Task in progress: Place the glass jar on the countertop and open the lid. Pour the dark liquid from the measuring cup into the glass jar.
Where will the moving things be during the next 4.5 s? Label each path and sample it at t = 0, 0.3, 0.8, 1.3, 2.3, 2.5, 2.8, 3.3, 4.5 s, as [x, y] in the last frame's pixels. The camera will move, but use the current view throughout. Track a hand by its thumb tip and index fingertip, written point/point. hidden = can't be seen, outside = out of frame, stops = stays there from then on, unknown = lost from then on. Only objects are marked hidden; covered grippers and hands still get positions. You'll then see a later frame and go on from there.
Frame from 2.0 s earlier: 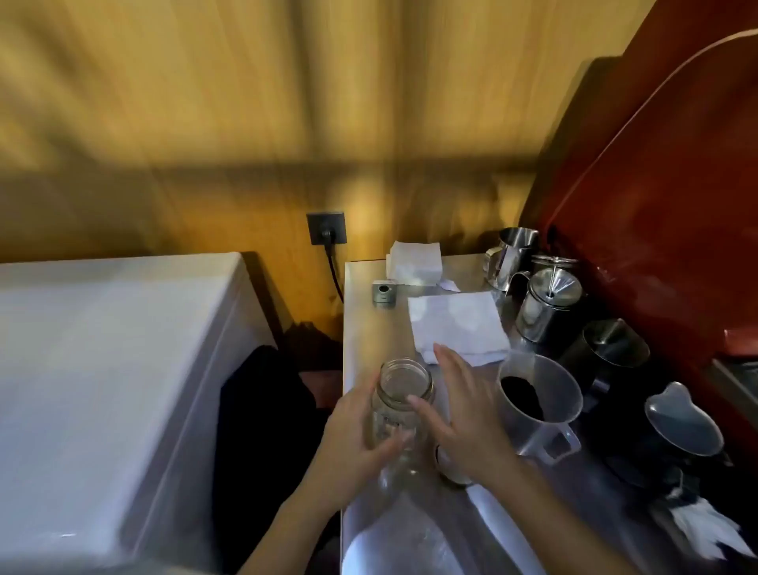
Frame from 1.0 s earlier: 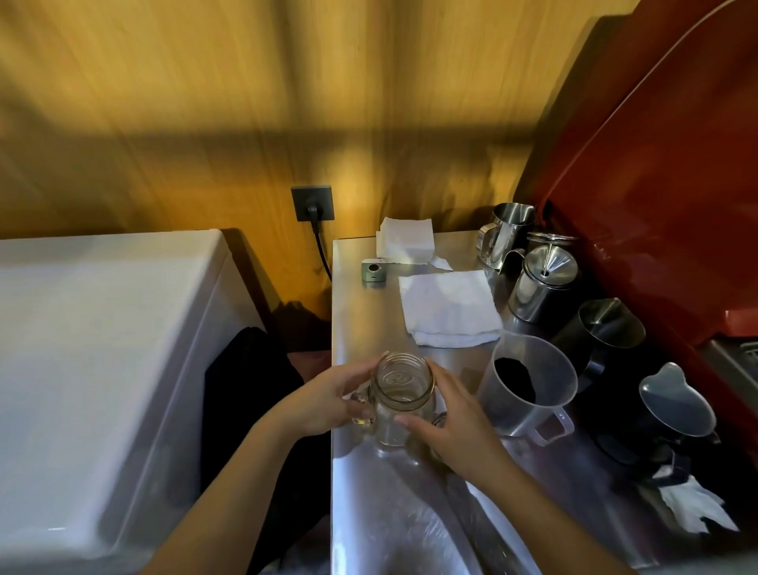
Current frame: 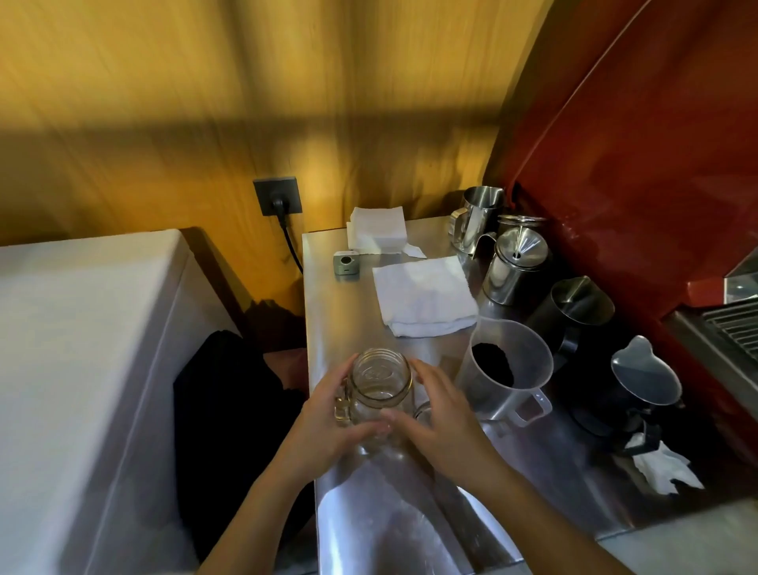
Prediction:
glass mason jar with handle: [380, 395] [379, 396] [382, 396] [381, 396] [384, 377] [389, 374] [394, 369] [399, 367] [389, 371]
clear plastic measuring cup: [506, 370] [506, 370] [506, 370] [495, 376] [485, 337] [481, 331] [469, 327] [448, 316] [414, 323]
left hand: [396, 426]/[366, 354] [394, 429]/[366, 360] [398, 429]/[374, 356] [393, 431]/[368, 358] [409, 420]/[368, 358] [407, 415]/[360, 352] [410, 405]/[361, 343] [422, 402]/[365, 346] [419, 408]/[368, 357]
right hand: [380, 407]/[401, 354] [459, 380]/[457, 366] [532, 387]/[532, 403] [527, 370]/[520, 379] [496, 301]/[493, 289] [483, 294]/[474, 283] [458, 288]/[453, 286] [413, 279]/[412, 282] [375, 305]/[393, 307]

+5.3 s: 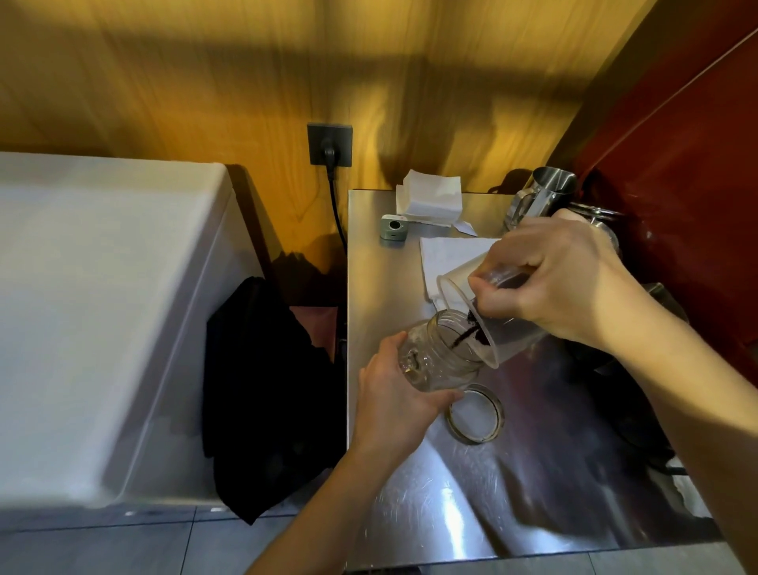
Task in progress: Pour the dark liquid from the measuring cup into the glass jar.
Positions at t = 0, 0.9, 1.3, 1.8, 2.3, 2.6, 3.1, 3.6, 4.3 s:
glass mason jar with handle: [441, 352] [443, 358] [446, 364] [449, 364] [452, 360] stops
left hand: [469, 394]/[421, 331] [468, 399]/[420, 335] [472, 406]/[421, 341] [476, 404]/[424, 342] [480, 403]/[430, 343] stops
right hand: [464, 281]/[484, 293] [473, 284]/[487, 294] [479, 283]/[493, 294] [483, 285]/[494, 295] [484, 284]/[499, 293] [487, 284]/[498, 294] [479, 280]/[497, 294] [472, 281]/[490, 295] [480, 278]/[501, 289]

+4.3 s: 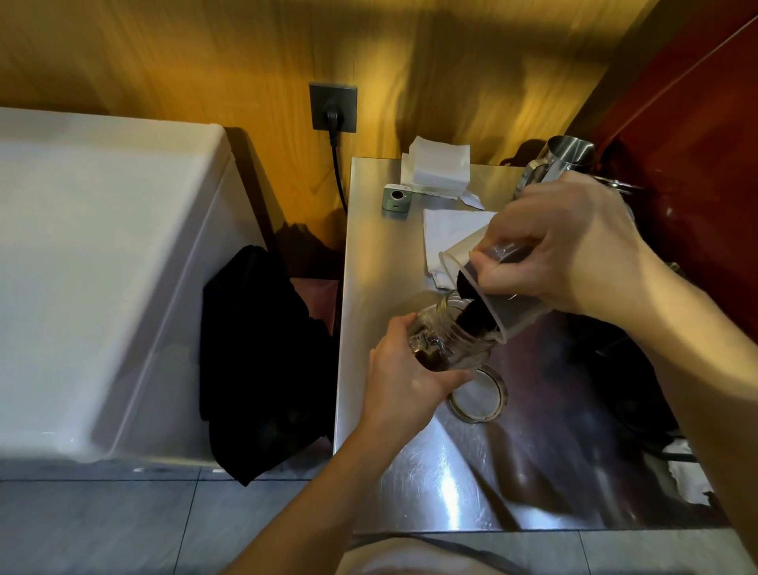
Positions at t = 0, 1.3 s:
clear plastic measuring cup: [500, 281] [517, 261]
right hand: [474, 244]/[497, 258] [496, 240]/[510, 247]

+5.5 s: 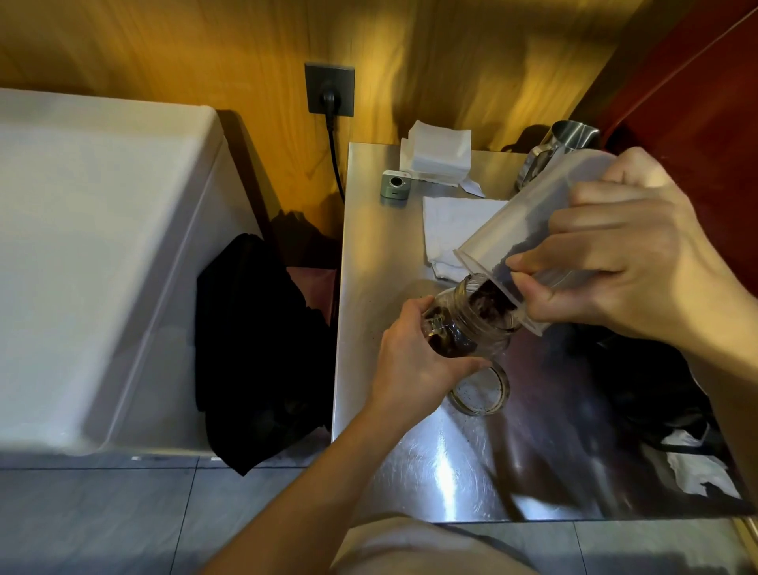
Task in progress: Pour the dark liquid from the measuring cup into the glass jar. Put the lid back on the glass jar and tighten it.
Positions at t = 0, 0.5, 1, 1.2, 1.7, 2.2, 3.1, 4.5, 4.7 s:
glass mason jar with handle: hidden hidden hidden [466, 322] [461, 324] [454, 321] [461, 329] [448, 347] [433, 348]
clear plastic measuring cup: hidden hidden hidden [537, 241] [577, 261] [576, 326] [617, 334] stops

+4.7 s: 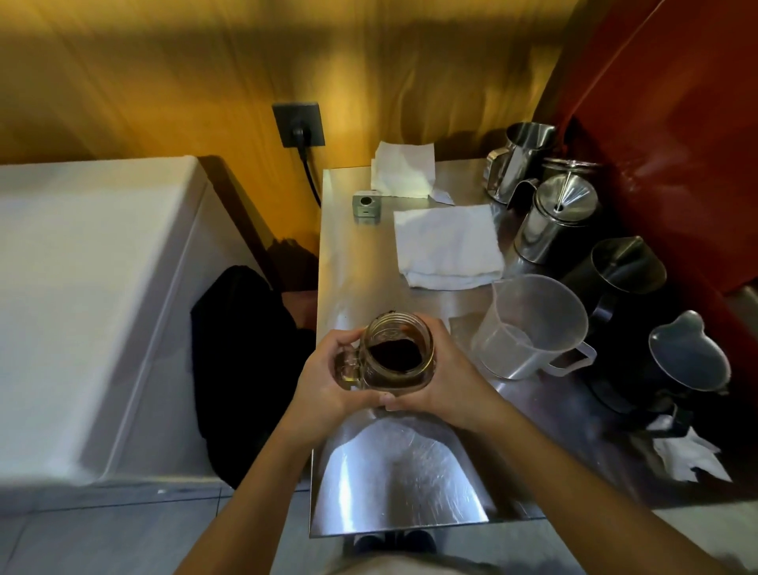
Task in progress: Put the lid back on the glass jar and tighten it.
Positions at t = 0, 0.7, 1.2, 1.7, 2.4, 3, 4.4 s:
glass mason jar with handle: [394, 354] [389, 356] [391, 356] [388, 364] stops
gold metal jar lid: hidden [446, 383] [468, 327] [396, 328] [389, 337] [383, 332] [384, 340]
right hand: [379, 405]/[396, 317] [439, 410]/[449, 338] [433, 347]/[464, 299] [376, 367]/[399, 307] [405, 364]/[359, 301] [360, 365]/[382, 302] [378, 369]/[351, 314]

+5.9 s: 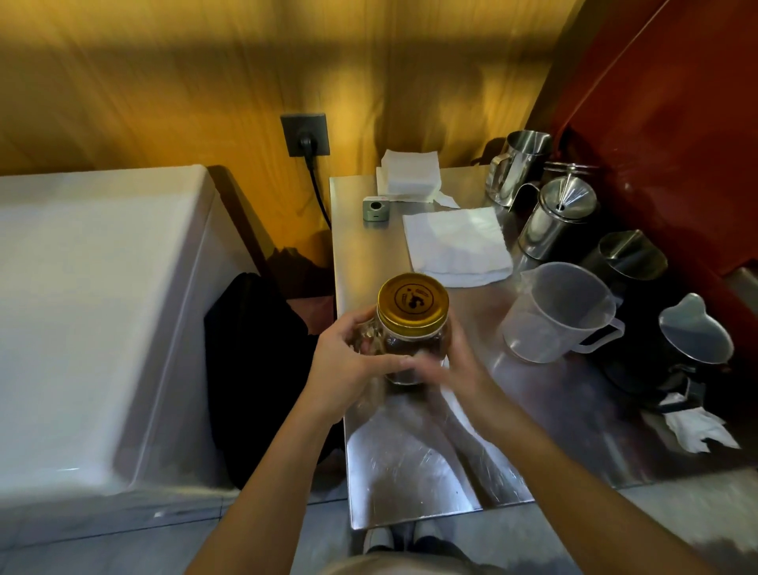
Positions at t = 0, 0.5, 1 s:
glass mason jar with handle: [410, 338] [414, 271] [410, 329]
gold metal jar lid: [412, 302] [415, 210] [401, 301]
left hand: [413, 369]/[389, 314] [415, 278]/[403, 243] [409, 363]/[381, 310]
right hand: [413, 353]/[431, 294] [425, 307]/[432, 231] [427, 356]/[424, 269]

